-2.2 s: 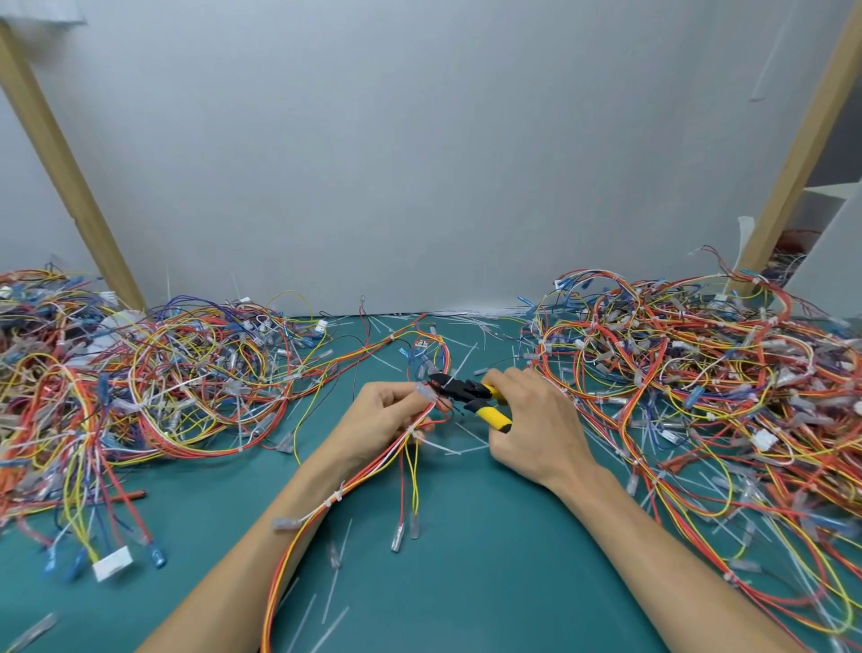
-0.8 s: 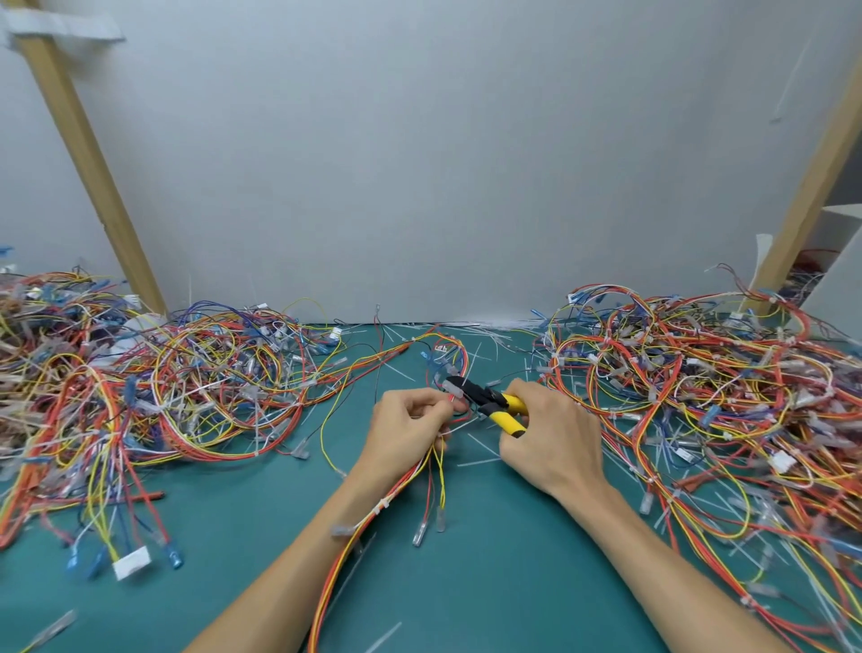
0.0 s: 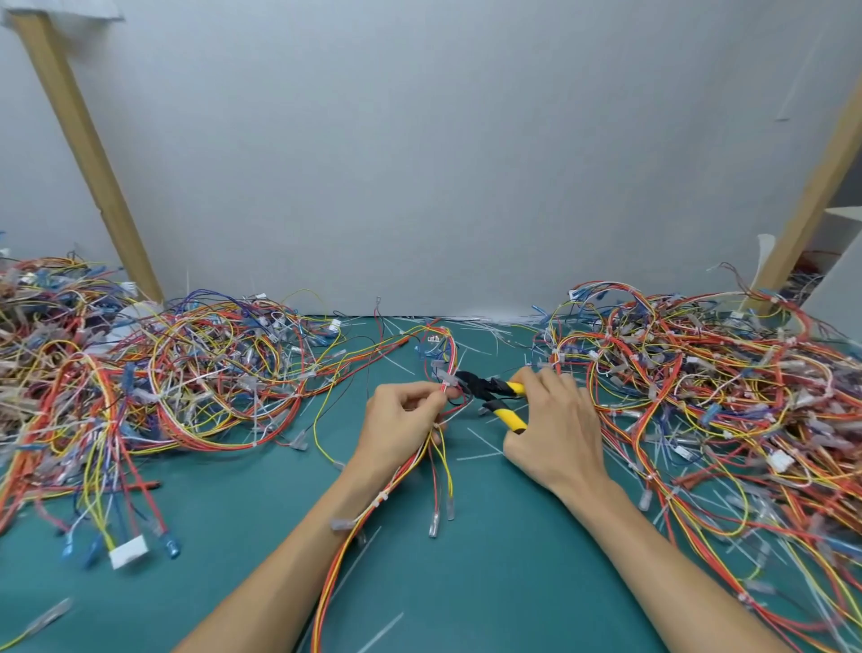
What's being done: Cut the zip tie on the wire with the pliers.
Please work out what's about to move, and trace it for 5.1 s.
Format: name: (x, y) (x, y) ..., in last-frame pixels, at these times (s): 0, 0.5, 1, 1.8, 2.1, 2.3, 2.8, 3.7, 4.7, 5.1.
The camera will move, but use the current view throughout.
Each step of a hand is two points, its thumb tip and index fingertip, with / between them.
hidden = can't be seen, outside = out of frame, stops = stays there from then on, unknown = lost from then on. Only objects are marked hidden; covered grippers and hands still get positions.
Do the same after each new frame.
left hand: (441, 394)/(460, 396) (442, 390)/(454, 384) (443, 386)/(450, 381) (441, 388)/(448, 382) (439, 387)/(447, 383) (440, 389)/(448, 383) (442, 391)/(449, 388) stops
right hand: (516, 431)/(516, 385) (519, 435)/(517, 390) (505, 428)/(513, 395) (510, 428)/(519, 412) (510, 430)/(520, 407) (511, 431)/(519, 408) (516, 433)/(517, 403) (525, 439)/(525, 422) stops

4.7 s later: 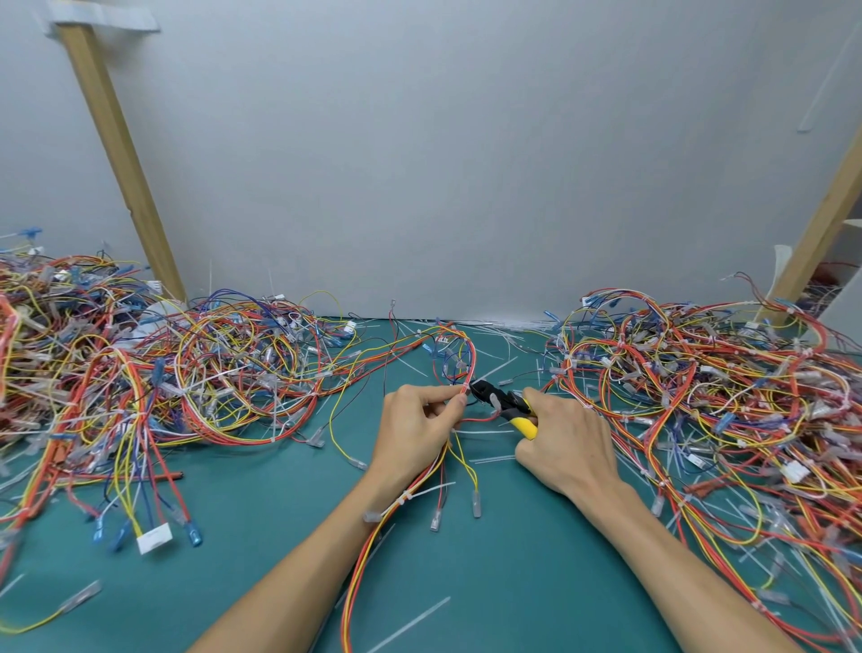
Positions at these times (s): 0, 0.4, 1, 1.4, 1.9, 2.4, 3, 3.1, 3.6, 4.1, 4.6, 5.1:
yellow and black cutting pliers: (515, 411) (515, 411) (539, 390) (543, 389) (547, 392) (541, 394) (515, 405) (468, 421) (485, 454) (481, 458) (478, 459) (472, 464)
red and yellow zip-tied wire harness: (451, 429) (451, 430) (460, 424) (453, 433) (495, 419) (435, 423) (425, 420) (418, 415) (429, 411) (439, 418) stops
left hand: (460, 394)/(467, 390) (460, 395)/(468, 393) (466, 390)/(487, 401) (430, 416)/(438, 439) (494, 423)/(504, 426) (437, 431)/(431, 433) (424, 430)/(417, 434) (423, 417)/(411, 429) (430, 416)/(426, 422) (436, 425)/(430, 431) (437, 426)/(430, 432) (431, 420)/(433, 426)
right hand: (538, 443)/(540, 426) (536, 444)/(540, 428) (532, 412)/(547, 393) (530, 407)/(551, 389) (528, 408)/(553, 392) (524, 407)/(549, 395) (482, 423)/(494, 404) (442, 434)/(436, 433) (472, 423)/(452, 483) (467, 426)/(452, 477) (462, 426)/(451, 484) (454, 431)/(444, 489)

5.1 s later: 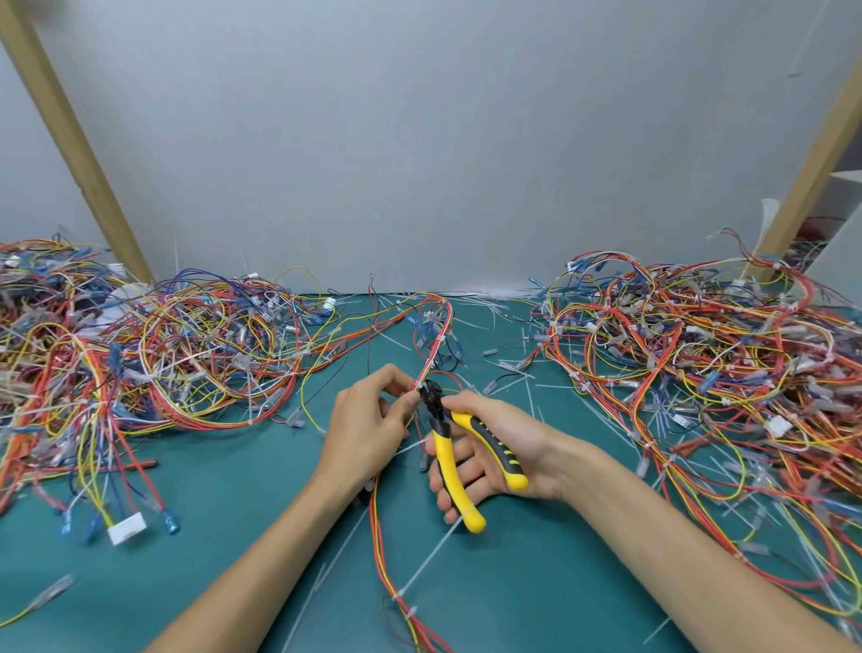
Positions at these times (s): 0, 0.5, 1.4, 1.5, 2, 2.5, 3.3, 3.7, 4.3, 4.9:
left hand: (413, 393)/(415, 399) (405, 390)/(412, 399) (412, 392)/(409, 404) (414, 392)/(409, 405) (416, 389)/(416, 398) (412, 390)/(413, 398) (411, 387)/(415, 398) (413, 374)/(409, 396) (411, 380)/(413, 398) (407, 371)/(408, 400)

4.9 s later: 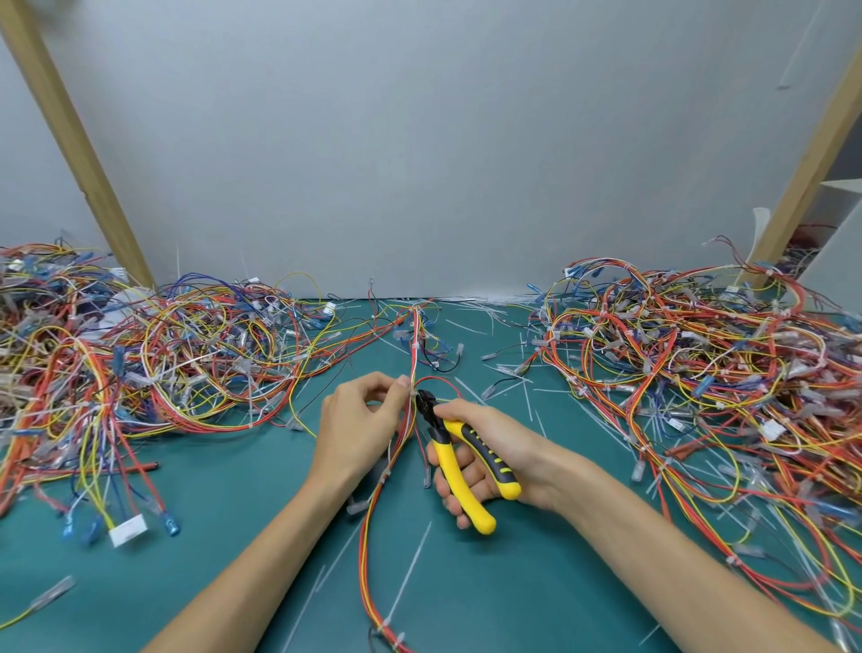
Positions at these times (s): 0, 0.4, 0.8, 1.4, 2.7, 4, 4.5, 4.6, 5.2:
yellow and black cutting pliers: (455, 442) (458, 437) (459, 408) (464, 401) (466, 407) (471, 407) stops
right hand: (430, 409)/(429, 469) (430, 405)/(434, 464) (437, 408)/(464, 414) (449, 411)/(450, 375) (446, 412)/(473, 398) (448, 412)/(474, 402) (448, 413)/(477, 412) (447, 413)/(477, 414) (447, 407)/(480, 408)

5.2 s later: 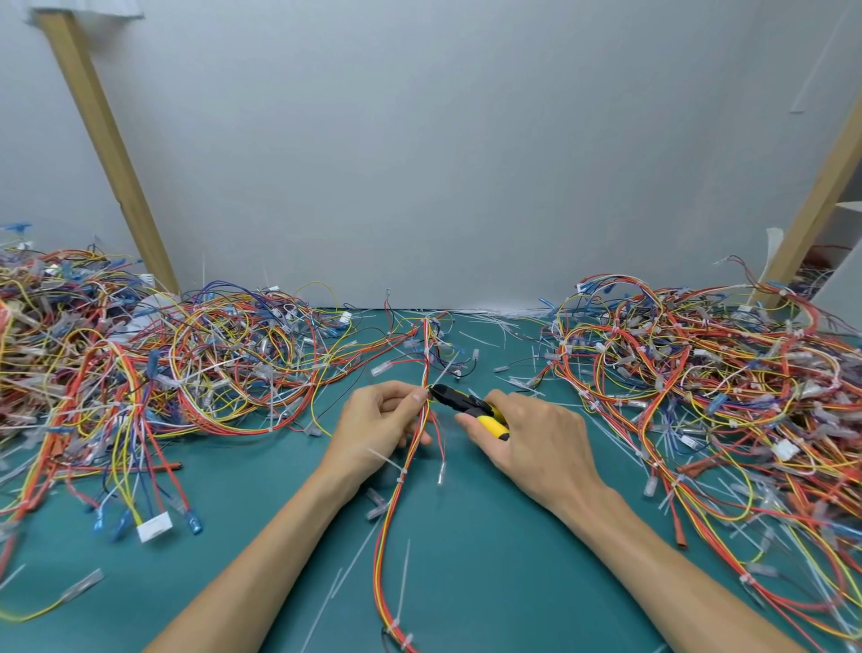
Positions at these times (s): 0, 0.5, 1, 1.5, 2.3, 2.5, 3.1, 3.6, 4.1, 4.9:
yellow and black cutting pliers: (486, 415) (484, 416) (483, 415) (487, 413) (491, 419) (492, 419) (489, 418) (493, 419) (495, 419) (541, 390)
red and yellow zip-tied wire harness: (427, 394) (425, 396) (424, 397) (425, 397) (431, 404) (432, 404) (429, 404) (432, 405) (432, 405) (457, 413)
left hand: (422, 392)/(430, 404) (420, 395)/(428, 409) (418, 397)/(426, 413) (420, 392)/(429, 409) (426, 403)/(429, 421) (425, 403)/(431, 422) (425, 401)/(427, 421) (429, 404)/(431, 422) (428, 401)/(434, 419) (429, 421)/(448, 426)
right hand: (463, 417)/(493, 419) (461, 420)/(491, 416) (462, 421)/(485, 409) (468, 408)/(501, 428) (485, 427)/(504, 423) (485, 427)/(504, 424) (487, 433)/(501, 416) (482, 425)/(506, 420) (487, 425)/(509, 425) (524, 398)/(540, 399)

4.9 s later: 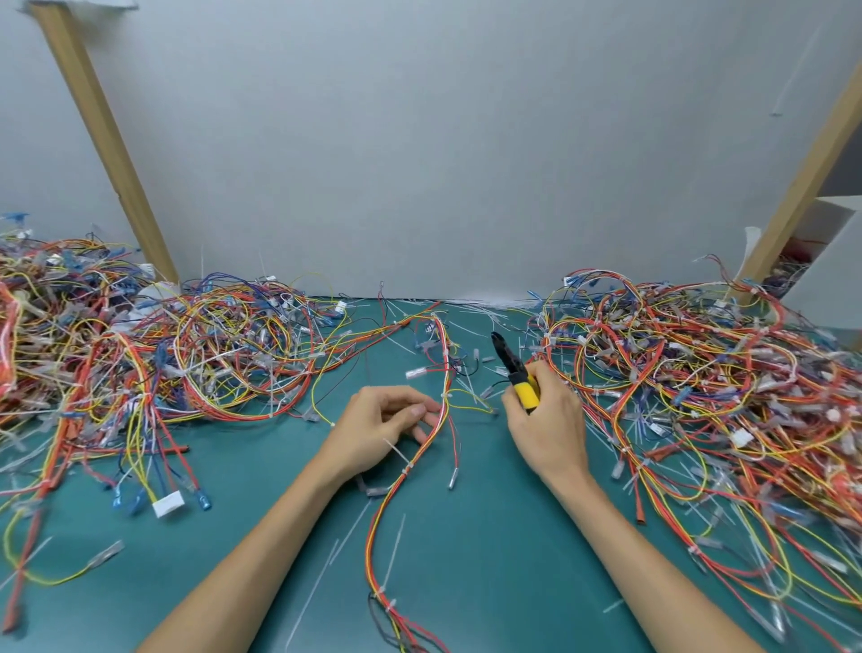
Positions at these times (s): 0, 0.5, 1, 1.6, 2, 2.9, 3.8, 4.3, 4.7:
yellow and black cutting pliers: (523, 382) (527, 376) (555, 383) (555, 381) (561, 378) (547, 381) (444, 423) stops
red and yellow zip-tied wire harness: (444, 403) (452, 398) (450, 406) (461, 404) (448, 382) (460, 377) (438, 369) (432, 374) (432, 376)
left hand: (419, 410)/(436, 414) (404, 397)/(418, 376) (408, 461)/(416, 458) (429, 458)/(428, 460) (406, 427)/(403, 429) (401, 419)/(410, 412) (384, 408)/(386, 416) (389, 408)/(385, 414) (389, 410)/(380, 388)
right hand: (507, 389)/(521, 390) (512, 384)/(530, 374) (531, 384)/(528, 389) (530, 393)/(530, 377) (535, 393)/(538, 380) (528, 394)/(514, 394) (435, 450)/(454, 409) (447, 443)/(460, 399) (452, 443)/(459, 403)

